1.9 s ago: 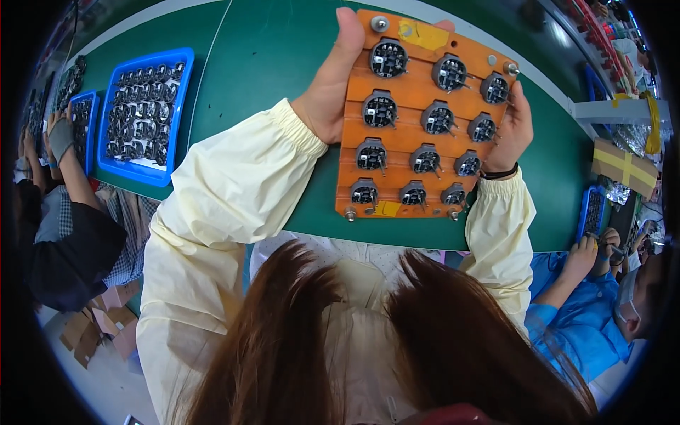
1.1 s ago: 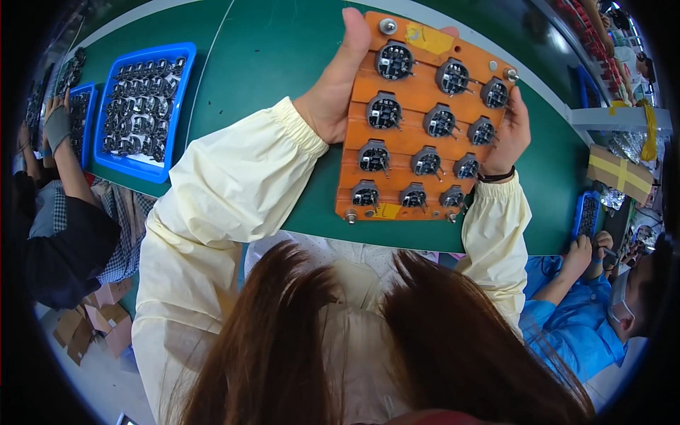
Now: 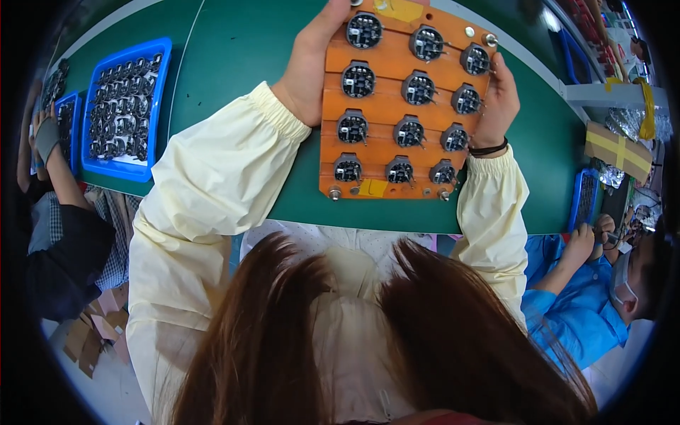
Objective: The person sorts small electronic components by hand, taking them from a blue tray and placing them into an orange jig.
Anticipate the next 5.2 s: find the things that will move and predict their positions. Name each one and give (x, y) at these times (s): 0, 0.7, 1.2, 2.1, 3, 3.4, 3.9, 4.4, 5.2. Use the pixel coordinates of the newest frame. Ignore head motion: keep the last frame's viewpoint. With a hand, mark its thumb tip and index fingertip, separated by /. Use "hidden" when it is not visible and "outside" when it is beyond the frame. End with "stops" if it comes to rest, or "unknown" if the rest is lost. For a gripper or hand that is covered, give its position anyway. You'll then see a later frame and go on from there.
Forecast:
orange jig with round components: (402, 100) (405, 95) (403, 97) (393, 94) (411, 102) (417, 97) (422, 100) (400, 99) (205, 45)
right hand: (509, 66)/(484, 52) (485, 50)/(455, 39) (483, 49)/(455, 39) (486, 44)/(454, 22) (510, 38)/(472, 35) (512, 25)/(484, 19) (492, 19)/(457, 16) (473, 42)/(460, 2) (236, 66)/(242, 54)

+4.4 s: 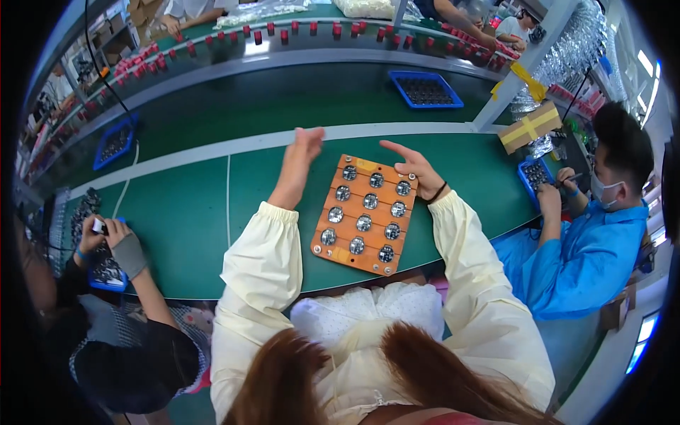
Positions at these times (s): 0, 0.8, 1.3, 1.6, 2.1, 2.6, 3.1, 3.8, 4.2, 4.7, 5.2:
orange jig with round components: (365, 214) (231, 189) (218, 190) stops
blue tray of round components: (425, 90) (425, 90) (425, 90) (425, 90) (425, 90) (385, 114) (386, 118) (406, 164) (403, 196) (406, 195) (400, 198)
left hand: (297, 130)/(321, 131) (406, 216)/(415, 214) (418, 223)/(421, 216) (442, 247)/(435, 227) (423, 236)/(422, 215) (419, 240)/(421, 220) (368, 176)/(365, 167) (319, 151)/(344, 151) (343, 156)/(377, 166) (352, 170)/(377, 182) (361, 166)/(377, 183)
right hand: (396, 164)/(384, 143) (256, 207)/(255, 201) (243, 202)/(236, 201) (249, 197)/(249, 205) (345, 112)/(343, 110) (414, 125)/(415, 126) (408, 138)/(402, 133) (431, 209)/(406, 215) (414, 145)/(383, 157) (419, 147)/(390, 154) (418, 150)/(403, 163)

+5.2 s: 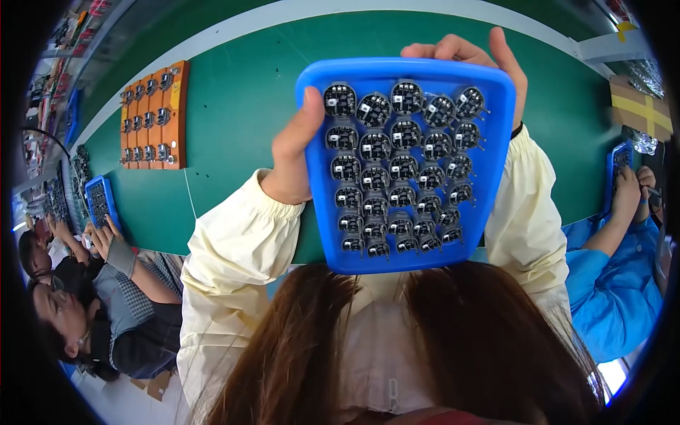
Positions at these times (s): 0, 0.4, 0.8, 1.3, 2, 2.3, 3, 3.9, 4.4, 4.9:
blue tray of round components: (404, 165) (401, 168) (405, 171) (406, 171) (403, 171) (407, 171) (412, 174) (434, 179) (427, 184) (409, 189)
left hand: (307, 73)/(385, 83) (307, 74)/(387, 80) (364, 109)/(387, 91) (372, 118)/(384, 89) (286, 64)/(385, 77) (281, 63)/(382, 75) (268, 67)/(378, 73) (263, 68)/(369, 71) (270, 63)/(368, 70) (277, 61)/(375, 66)
right hand: (496, 28)/(448, 55) (497, 28)/(450, 57) (502, 29)/(453, 60) (502, 30)/(453, 58) (498, 28)/(450, 56) (497, 26)/(452, 55) (499, 24)/(450, 52) (490, 24)/(424, 38) (488, 23)/(437, 46) (498, 18)/(439, 57)

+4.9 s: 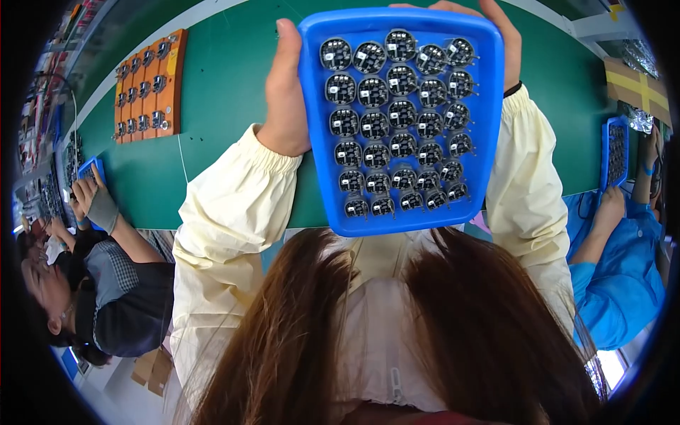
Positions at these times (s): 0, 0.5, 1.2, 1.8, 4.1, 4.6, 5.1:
right hand: outside/(430, 17) outside/(441, 15) outside/(439, 11) stops

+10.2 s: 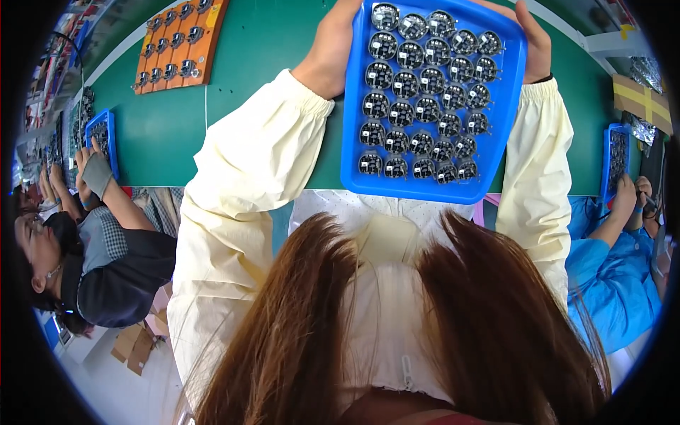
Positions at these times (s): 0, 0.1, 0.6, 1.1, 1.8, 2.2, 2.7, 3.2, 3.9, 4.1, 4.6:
left hand: outside/(412, 4) outside/(413, 4) outside outside/(427, 0) outside/(415, 5) outside/(410, 6) stops
right hand: (518, 0)/(459, 5) (519, 2)/(459, 5) (517, 3)/outside (505, 6)/(457, 3) (502, 11)/(449, 4) (498, 8)/outside (497, 7)/outside (499, 13)/(447, 2) (493, 13)/(442, 3) stops

